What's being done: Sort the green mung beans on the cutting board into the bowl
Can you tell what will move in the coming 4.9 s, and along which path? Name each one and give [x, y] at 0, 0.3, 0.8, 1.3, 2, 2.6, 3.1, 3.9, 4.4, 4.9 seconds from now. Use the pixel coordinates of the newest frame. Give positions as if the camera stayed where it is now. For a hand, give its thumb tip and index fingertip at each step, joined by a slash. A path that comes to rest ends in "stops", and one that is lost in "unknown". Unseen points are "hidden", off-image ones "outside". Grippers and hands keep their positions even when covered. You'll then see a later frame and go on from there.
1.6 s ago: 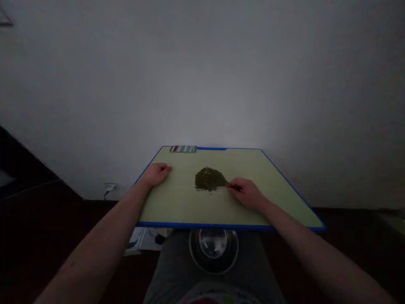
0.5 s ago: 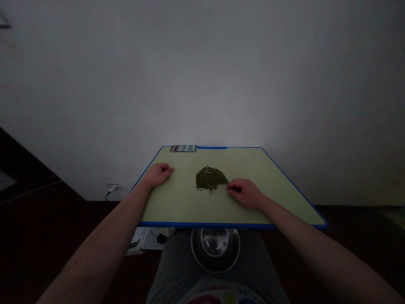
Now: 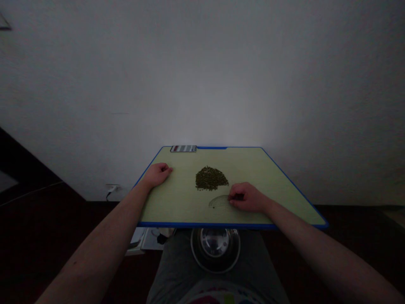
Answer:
clear plastic protractor: [221, 201] [221, 208] [222, 211] [223, 216] [223, 217] [221, 184] [221, 181] [220, 186] [221, 190] [221, 199]
right hand: [233, 203]/[230, 203] [234, 211]/[232, 211] [235, 214]/[234, 215] [237, 218]/[236, 219] [237, 220]/[236, 219] [233, 190]/[230, 190] [233, 189]/[231, 190] [233, 192]/[231, 193] [233, 195]/[231, 195] [232, 201]/[230, 201]

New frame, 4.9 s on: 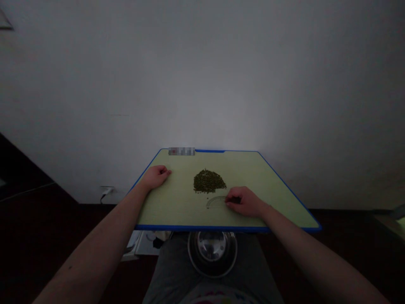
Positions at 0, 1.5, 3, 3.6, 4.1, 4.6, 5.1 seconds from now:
clear plastic protractor: [218, 202] [221, 218] [217, 199] [217, 209] [218, 214] [218, 217] [214, 209]
right hand: [230, 204]/[228, 205] [234, 221]/[233, 220] [228, 202]/[225, 202] [229, 210]/[227, 211] [228, 215]/[227, 216] [229, 217]/[228, 218] [225, 211]/[223, 212]

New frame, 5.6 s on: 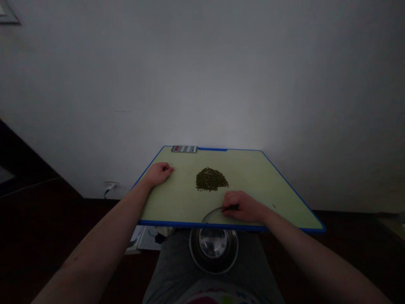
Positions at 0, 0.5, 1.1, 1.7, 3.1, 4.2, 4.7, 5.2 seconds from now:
clear plastic protractor: [215, 215] [216, 216] [217, 216] [222, 194] [224, 182] [224, 182] [224, 184] [224, 192]
right hand: [225, 214]/[224, 215] [226, 215]/[226, 216] [226, 215]/[225, 215] [233, 198]/[232, 199] [236, 186]/[232, 184] [236, 188]/[232, 187] [236, 191]/[232, 189] [236, 196]/[231, 194]

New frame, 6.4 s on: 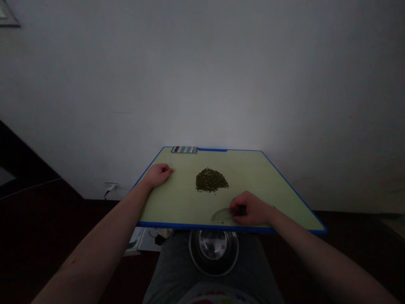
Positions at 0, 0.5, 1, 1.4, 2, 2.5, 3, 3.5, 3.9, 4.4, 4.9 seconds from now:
clear plastic protractor: [223, 215] [224, 218] [225, 202] [224, 185] [223, 188] [223, 189] [222, 196] [221, 200] [221, 207] [223, 214] [223, 217]
left hand: [173, 170]/[167, 176] [173, 170]/[168, 175] [173, 170]/[168, 175] [173, 170]/[168, 175] [173, 171]/[168, 176] [183, 167]/[182, 173] [185, 171]/[181, 177] [192, 175]/[188, 179] [194, 178]/[191, 182] stops
right hand: [237, 218]/[233, 217] [238, 222]/[235, 219] [236, 207]/[235, 205] [235, 191]/[232, 189] [234, 194]/[231, 194] [234, 195]/[231, 194] [233, 201]/[231, 200] [233, 205]/[230, 203] [234, 211]/[231, 210] [236, 216]/[233, 215] [236, 217]/[233, 217]

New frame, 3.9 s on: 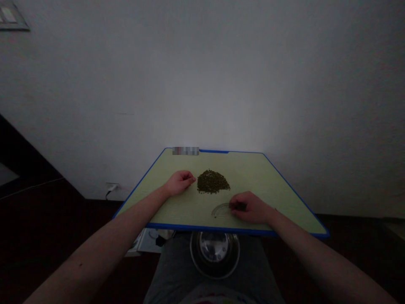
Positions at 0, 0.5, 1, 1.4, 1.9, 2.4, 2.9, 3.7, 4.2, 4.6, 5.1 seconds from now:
clear plastic protractor: [223, 209] [224, 216] [224, 219] [225, 219] [225, 219] [228, 192] [241, 185] [239, 185] [239, 187] [234, 193] [230, 198]
right hand: [235, 213]/[233, 212] [237, 218]/[235, 217] [237, 220]/[235, 219] [238, 221]/[235, 220] [238, 221]/[235, 219] [238, 197]/[237, 196] [250, 187]/[248, 187] [248, 187]/[245, 187] [247, 189]/[245, 189] [245, 196]/[243, 196] [241, 204]/[233, 195]

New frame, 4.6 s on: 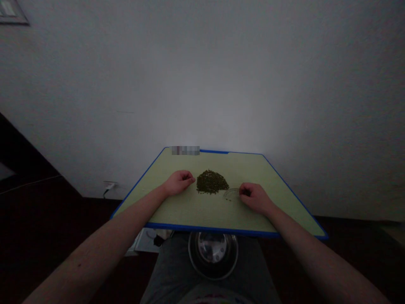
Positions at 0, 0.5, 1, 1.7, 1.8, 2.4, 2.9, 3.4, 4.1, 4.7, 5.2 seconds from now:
clear plastic protractor: [234, 193] [229, 199] [225, 204] [222, 213] [221, 215] [222, 219] [222, 220] [223, 220] [226, 188] stops
right hand: [244, 197]/[242, 197] [240, 205]/[232, 196] [236, 212]/[227, 200] [234, 220]/[223, 208] [234, 220]/[222, 208] [235, 226]/[223, 212] [235, 226]/[223, 212] [235, 226]/[224, 214] [236, 194]/[232, 191] stops

